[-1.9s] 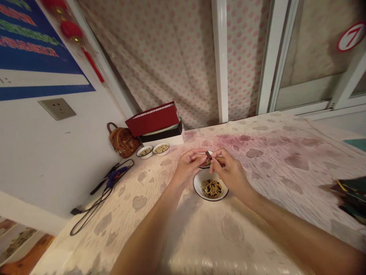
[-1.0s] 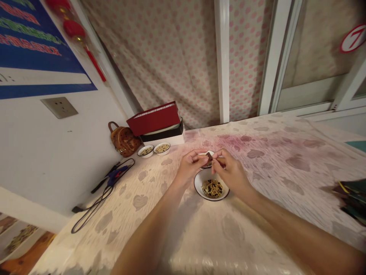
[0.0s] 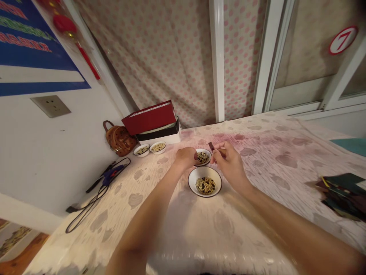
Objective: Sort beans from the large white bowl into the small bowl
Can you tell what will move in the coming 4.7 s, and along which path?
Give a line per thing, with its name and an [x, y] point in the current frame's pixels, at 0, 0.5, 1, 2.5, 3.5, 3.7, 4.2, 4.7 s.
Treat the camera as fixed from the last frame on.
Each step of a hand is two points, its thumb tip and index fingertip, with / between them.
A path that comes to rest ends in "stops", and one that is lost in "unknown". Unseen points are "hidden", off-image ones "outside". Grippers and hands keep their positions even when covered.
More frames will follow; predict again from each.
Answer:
small brown flat tool: [213, 148] [211, 148] [203, 155] [212, 148] [211, 148] [207, 151] [204, 155] [204, 156]
left hand: [200, 164]/[197, 162] [205, 158]/[203, 156] [200, 158]/[200, 156] [209, 180]/[208, 177] [204, 157]/[203, 156] stops
right hand: [213, 150]/[215, 150] [213, 151]/[214, 150] [205, 159]/[206, 159] [213, 152]/[214, 151] [212, 152]/[214, 151] [210, 155]/[211, 155] [206, 158]/[207, 158] [206, 158]/[207, 159]

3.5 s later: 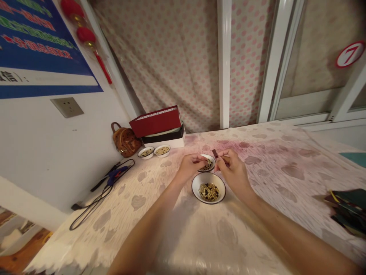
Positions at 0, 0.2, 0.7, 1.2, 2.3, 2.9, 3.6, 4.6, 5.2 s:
small brown flat tool: [216, 155] [212, 158] [209, 161] [209, 162] [217, 156] [216, 156] [208, 161] [217, 156] [217, 156]
left hand: [208, 163]/[207, 162] [208, 162]/[207, 160] [207, 163]/[207, 162] [206, 162]/[206, 161] [201, 166]/[201, 167] [202, 163]/[202, 164] [206, 161]/[207, 162] [204, 166]/[205, 165] [205, 163]/[204, 161]
right hand: [217, 159]/[218, 158] [215, 162]/[216, 162] [211, 165]/[212, 165] [211, 165]/[212, 166] [220, 159]/[220, 159] [219, 160]/[220, 160] [211, 166]/[212, 164] [220, 160]/[220, 159] [219, 160]/[220, 159]

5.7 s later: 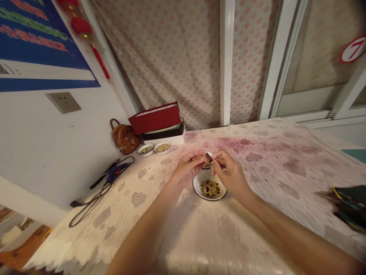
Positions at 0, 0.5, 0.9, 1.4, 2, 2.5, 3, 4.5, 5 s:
small brown flat tool: [210, 158] [215, 155] [218, 153] [216, 153] [210, 158] [209, 158] [214, 156] [215, 153] [210, 157]
left hand: [207, 158]/[205, 154] [200, 162]/[202, 160] [204, 166]/[202, 164] [209, 160]/[208, 160] [208, 160]/[209, 159] [208, 161]/[207, 160] [206, 160]/[205, 162] [207, 158]/[207, 154] [208, 159]/[205, 153]
right hand: [212, 162]/[213, 162] [217, 158]/[218, 158] [219, 156]/[220, 156] [217, 157]/[218, 157] [213, 162]/[213, 162] [212, 162]/[213, 162] [216, 159]/[218, 160] [219, 157]/[220, 158] [213, 161]/[214, 162]

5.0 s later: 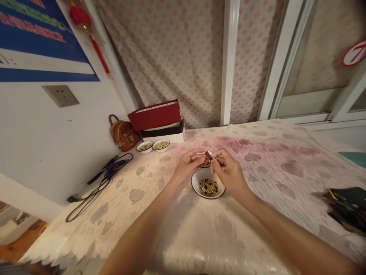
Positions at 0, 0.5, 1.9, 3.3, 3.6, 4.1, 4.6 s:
small brown flat tool: [209, 156] [208, 157] [219, 151] [212, 154] [210, 156] stops
left hand: [207, 157]/[205, 152] [206, 158]/[204, 152] [199, 156]/[202, 157] [204, 156]/[205, 156] stops
right hand: [212, 160]/[213, 160] [211, 161]/[211, 162] [220, 155]/[221, 154] [215, 159]/[216, 158] [213, 160]/[214, 160] stops

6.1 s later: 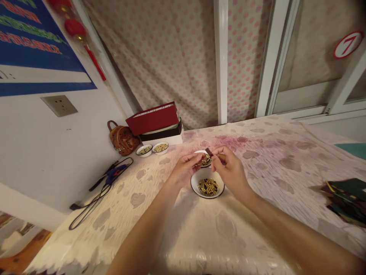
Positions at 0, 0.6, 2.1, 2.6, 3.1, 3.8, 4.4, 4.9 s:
left hand: [203, 155]/[205, 156] [204, 158]/[206, 162] [199, 159]/[200, 159] [205, 157]/[203, 157] [207, 157]/[207, 156] [209, 175]/[209, 174] [202, 160]/[202, 159] [203, 162]/[203, 161]

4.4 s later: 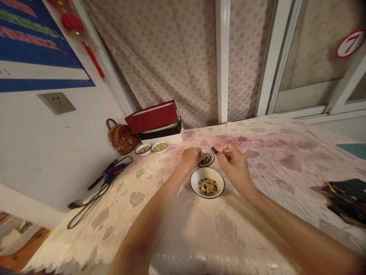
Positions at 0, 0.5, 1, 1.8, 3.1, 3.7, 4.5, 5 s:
small brown flat tool: [216, 151] [215, 152] [214, 151] [207, 155] [216, 151] [215, 152] [207, 156] [206, 156]
right hand: [218, 154]/[220, 155] [217, 155]/[219, 155] [216, 156]/[217, 155] [209, 160]/[210, 159] [218, 155]/[219, 155] [217, 156]/[218, 155] [210, 160]/[209, 158] [209, 160]/[203, 155]

